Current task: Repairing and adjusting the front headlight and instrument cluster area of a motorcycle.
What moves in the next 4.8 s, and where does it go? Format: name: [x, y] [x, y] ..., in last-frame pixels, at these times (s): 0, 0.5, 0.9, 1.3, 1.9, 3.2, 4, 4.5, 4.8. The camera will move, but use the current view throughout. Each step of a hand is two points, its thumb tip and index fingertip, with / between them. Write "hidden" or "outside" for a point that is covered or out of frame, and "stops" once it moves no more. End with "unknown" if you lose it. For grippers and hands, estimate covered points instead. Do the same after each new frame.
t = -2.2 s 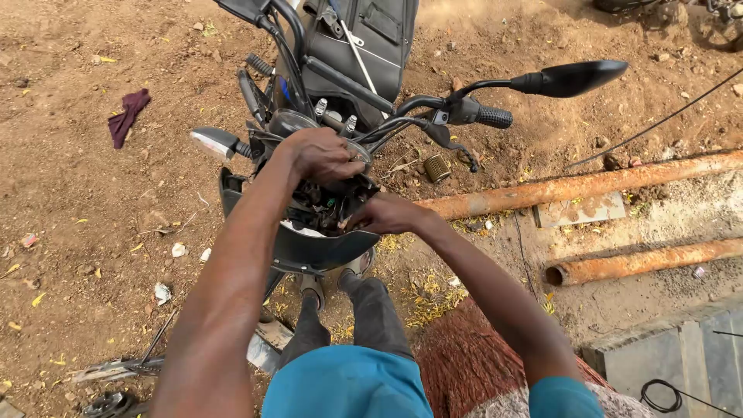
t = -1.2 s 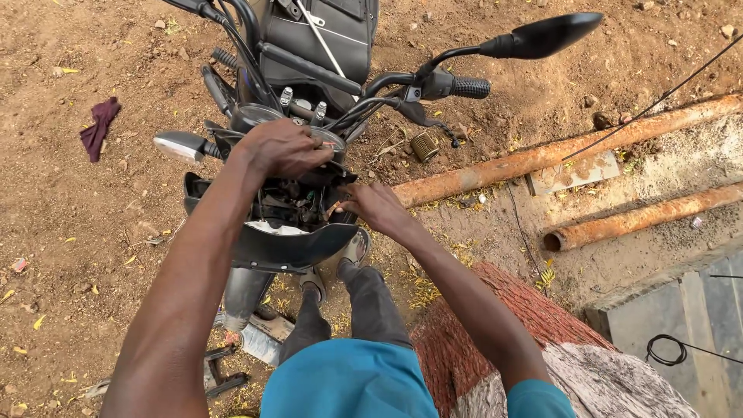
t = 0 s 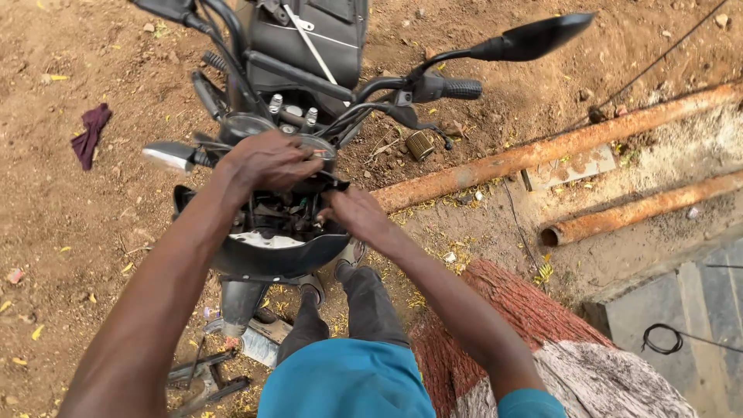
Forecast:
black twin-dial instrument cluster: [277, 142] [284, 144] [281, 143] [269, 145] [282, 144] [255, 140] stops
left hand: [300, 171]/[301, 162] [280, 177]/[300, 163] [272, 182]/[289, 166] [250, 183]/[271, 172] [269, 183]/[289, 167] [301, 164]/[305, 162] [301, 167]/[299, 167] stops
right hand: [320, 214]/[329, 196] [303, 240]/[315, 228] [308, 234]/[313, 224] [291, 233]/[293, 236] [308, 234]/[299, 220] [340, 199]/[344, 194] [326, 188]/[328, 195] [325, 216]/[328, 211] [312, 223]/[322, 219]

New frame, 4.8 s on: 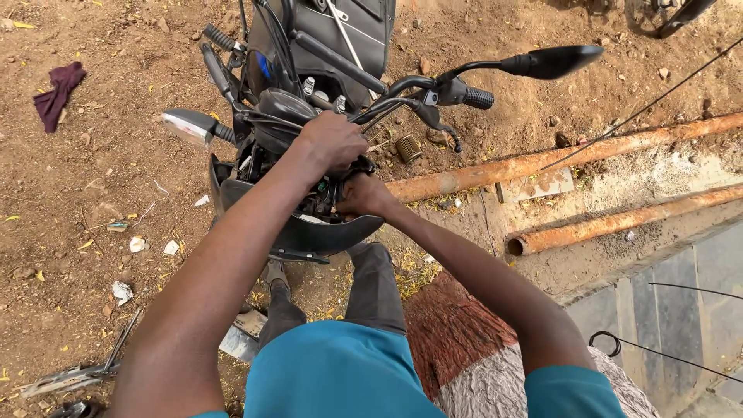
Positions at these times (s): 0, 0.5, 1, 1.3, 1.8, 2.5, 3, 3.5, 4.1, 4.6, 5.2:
small steel open-end wrench: hidden hidden [373, 199] [387, 204] [412, 206] [366, 192] hidden hidden hidden hidden hidden
black twin-dial instrument cluster: [305, 122] [306, 121] [309, 124] [314, 127] stops
left hand: [345, 154]/[342, 153] [344, 155]/[339, 157] [340, 162]/[341, 157] stops
right hand: [340, 208]/[349, 206] [328, 222]/[341, 213] [380, 209]/[392, 214] [413, 214]/[401, 211] [421, 203]/[422, 193] [368, 205]/[368, 186] [362, 198]/[365, 180] [357, 201]/[361, 196] [361, 189]/[364, 186] [364, 196]/[367, 193] [365, 191]/[358, 183]

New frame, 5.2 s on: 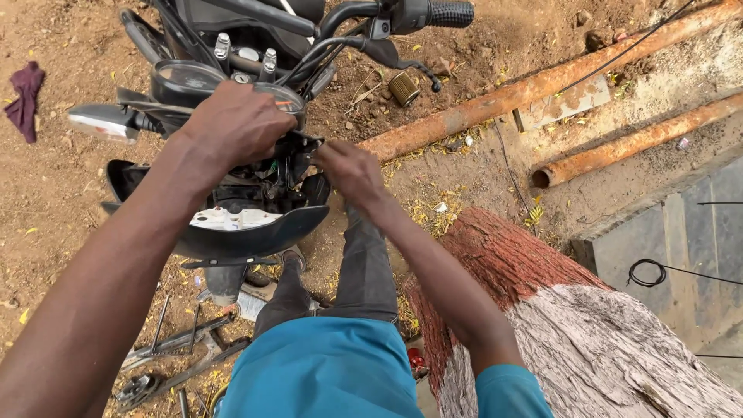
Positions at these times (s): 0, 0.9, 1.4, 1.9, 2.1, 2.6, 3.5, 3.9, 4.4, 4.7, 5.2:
small steel open-end wrench: hidden hidden hidden hidden hidden hidden hidden [311, 159] [319, 174] [319, 163] [314, 161]
black twin-dial instrument cluster: [228, 95] [225, 94] [226, 94] [223, 95] [222, 96] [224, 95] [216, 94] [219, 98] [233, 110] hidden hidden
right hand: [316, 162]/[306, 155] [317, 193]/[300, 186] [297, 202]/[289, 196] [282, 202]/[286, 201] [285, 203]/[290, 204] [309, 215]/[298, 206] [308, 175]/[295, 167] [319, 172]/[315, 167] [330, 199]/[339, 198] [341, 162]/[344, 166] [318, 156]/[322, 160]

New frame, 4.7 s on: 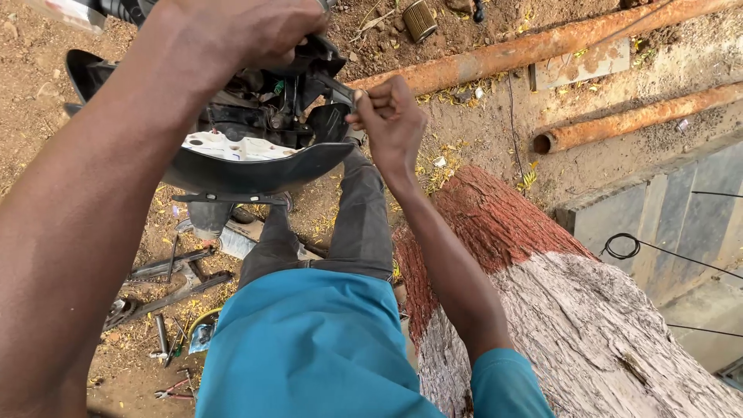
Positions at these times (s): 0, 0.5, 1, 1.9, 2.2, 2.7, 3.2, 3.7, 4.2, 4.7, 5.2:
small steel open-end wrench: [340, 89] [333, 87] hidden hidden hidden hidden hidden [310, 103] [367, 93] [348, 117] [338, 110]
right hand: [366, 92]/[370, 97] [339, 80]/[344, 87] [325, 96]/[336, 96] [322, 103]/[324, 97] [319, 119]/[318, 112] [308, 138]/[298, 125] [298, 127]/[314, 127] [325, 125]/[312, 108] [397, 95]/[396, 81] [353, 141]/[355, 117] [352, 131]/[346, 104]

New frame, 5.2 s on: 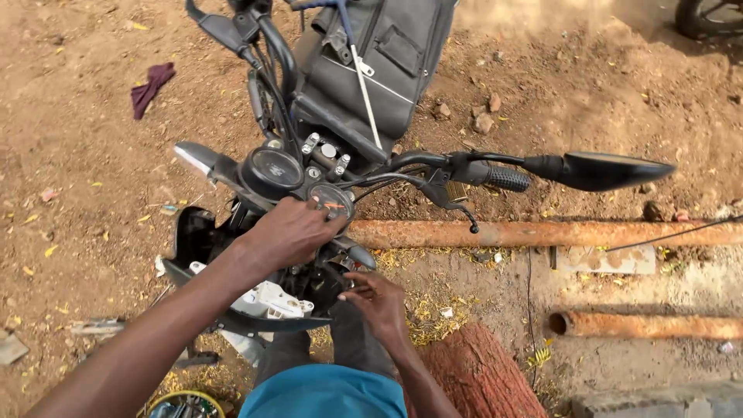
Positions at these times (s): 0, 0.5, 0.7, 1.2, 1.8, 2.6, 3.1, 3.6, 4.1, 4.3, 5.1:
small steel open-end wrench: [339, 278] [352, 268] [350, 269] [344, 262] [337, 263] [346, 249] [350, 251] [352, 246] [348, 254] hidden hidden
left hand: [307, 238]/[332, 216] [317, 239]/[337, 210] [318, 238]/[335, 212] [319, 228]/[339, 205] [329, 226]/[339, 208] [327, 228]/[336, 210] [321, 226]/[329, 218] [319, 226]/[328, 216] [323, 228]/[332, 216] stops
right hand: [344, 296]/[346, 274] [357, 286]/[363, 268] [354, 288]/[362, 269] [347, 278]/[356, 259] [331, 275]/[345, 257] [339, 261]/[352, 244] [349, 260]/[360, 242] [350, 255]/[363, 242] [346, 263]/[358, 254] [338, 266]/[350, 260] [313, 290]/[324, 283]

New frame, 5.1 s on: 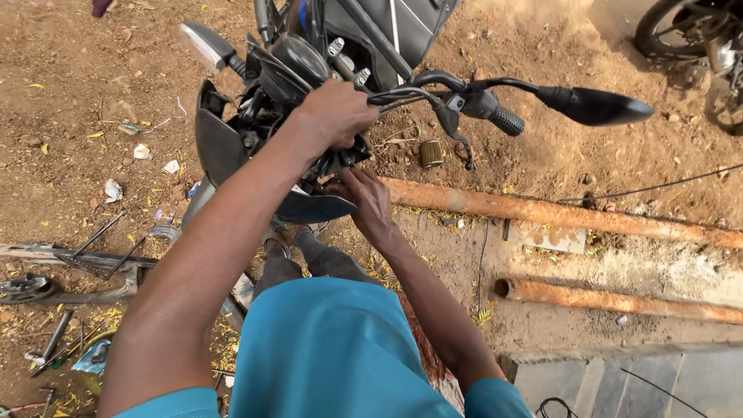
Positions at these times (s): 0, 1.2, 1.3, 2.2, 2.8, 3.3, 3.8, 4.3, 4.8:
small steel open-end wrench: hidden hidden hidden [411, 203] [414, 186] [389, 165] [299, 162] [77, 283] [0, 386]
left hand: [344, 130]/[352, 122] [341, 128]/[356, 120] [341, 129]/[356, 119] [363, 214]/[382, 187] unknown
right hand: [330, 187]/[342, 180] [313, 189]/[314, 185] [310, 189]/[312, 187] [407, 230]/[402, 221] [426, 208]/[407, 208] [402, 197]/[384, 199] [344, 215]/[321, 224] [132, 318]/[156, 314] [37, 405]/[22, 382]

